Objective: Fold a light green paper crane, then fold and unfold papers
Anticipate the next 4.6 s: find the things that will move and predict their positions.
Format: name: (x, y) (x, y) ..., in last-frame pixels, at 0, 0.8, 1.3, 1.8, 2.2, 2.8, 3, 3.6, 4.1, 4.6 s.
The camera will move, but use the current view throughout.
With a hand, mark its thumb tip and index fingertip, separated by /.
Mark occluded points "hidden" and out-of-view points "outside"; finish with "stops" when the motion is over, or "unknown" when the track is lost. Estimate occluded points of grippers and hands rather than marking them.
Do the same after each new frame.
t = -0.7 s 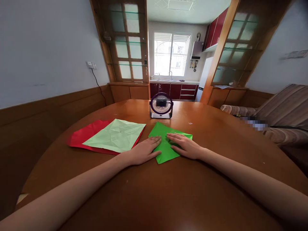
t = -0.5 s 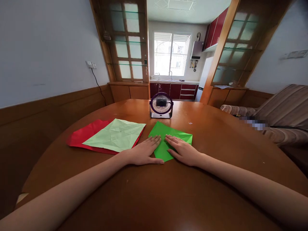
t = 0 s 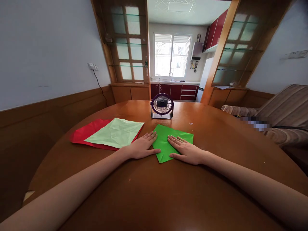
left hand: (160, 151)/(159, 136) (157, 160)/(162, 148) (160, 163)/(163, 155) (159, 157)/(161, 155) (159, 157)/(168, 153) (162, 160)/(165, 154) (162, 161)/(164, 157) (162, 150)/(156, 154) (161, 147)/(155, 150) (161, 146)/(162, 144)
right hand: (171, 157)/(167, 139) (182, 164)/(172, 149) (183, 157)/(176, 153) (183, 156)/(176, 152) (184, 157)/(177, 154) (183, 160)/(176, 157) (182, 160)/(177, 159) (178, 149)/(184, 155) (177, 146)/(174, 141) (177, 147)/(170, 145)

